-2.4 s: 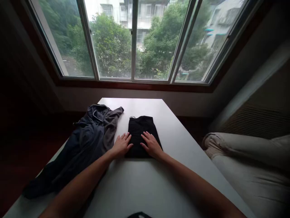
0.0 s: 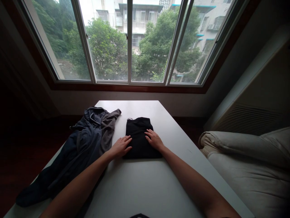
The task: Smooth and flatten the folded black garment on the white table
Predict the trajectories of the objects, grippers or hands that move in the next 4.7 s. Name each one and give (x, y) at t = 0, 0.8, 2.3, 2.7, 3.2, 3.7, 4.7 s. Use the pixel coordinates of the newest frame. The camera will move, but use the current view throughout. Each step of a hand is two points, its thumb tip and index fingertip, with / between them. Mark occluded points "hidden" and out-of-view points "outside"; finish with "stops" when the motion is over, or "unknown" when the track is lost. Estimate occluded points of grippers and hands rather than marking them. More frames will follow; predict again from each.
right hand: (146, 136)/(144, 133) (143, 134)/(141, 130) (143, 132)/(141, 128) (142, 133)/(140, 130) (142, 133)/(140, 130) (142, 133)/(140, 130) (144, 131)/(143, 130)

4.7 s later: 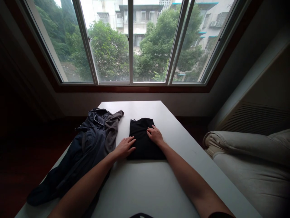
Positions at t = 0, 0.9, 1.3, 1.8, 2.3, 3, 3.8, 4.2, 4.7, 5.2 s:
right hand: (148, 132)/(146, 132) (153, 129)/(152, 129) (155, 129)/(154, 131) (153, 130)/(153, 131) (152, 130)/(152, 131) (144, 135)/(142, 131) (135, 133)/(133, 127) (133, 129)/(132, 124) (132, 131)/(130, 127) (129, 128)/(129, 123)

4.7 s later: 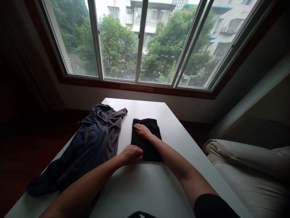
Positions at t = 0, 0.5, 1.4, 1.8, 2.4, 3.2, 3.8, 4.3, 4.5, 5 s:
right hand: (135, 131)/(133, 126) (132, 127)/(133, 123) (133, 127)/(134, 123) (137, 130)/(139, 126) (137, 128)/(139, 124) (139, 127)/(139, 125) (144, 126)/(144, 125) (146, 129)/(145, 127) (146, 129)/(145, 128) (151, 127)/(151, 129)

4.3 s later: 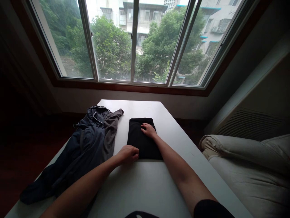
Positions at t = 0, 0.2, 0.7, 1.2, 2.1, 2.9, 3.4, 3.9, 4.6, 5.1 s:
right hand: (142, 129)/(141, 127) (142, 129)/(141, 127) (147, 126)/(147, 128) (144, 132)/(145, 130) (145, 133)/(146, 128) (145, 133)/(146, 128) (146, 132)/(146, 130) (146, 132)/(146, 130) (144, 133)/(143, 129) (144, 133)/(143, 129)

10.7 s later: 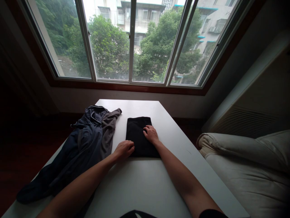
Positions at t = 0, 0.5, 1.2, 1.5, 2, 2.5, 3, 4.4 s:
left hand: (134, 147)/(132, 150) (131, 144)/(130, 147) (129, 143)/(128, 146) (129, 143)/(129, 146) (132, 145)/(133, 138) (134, 147)/(135, 139) stops

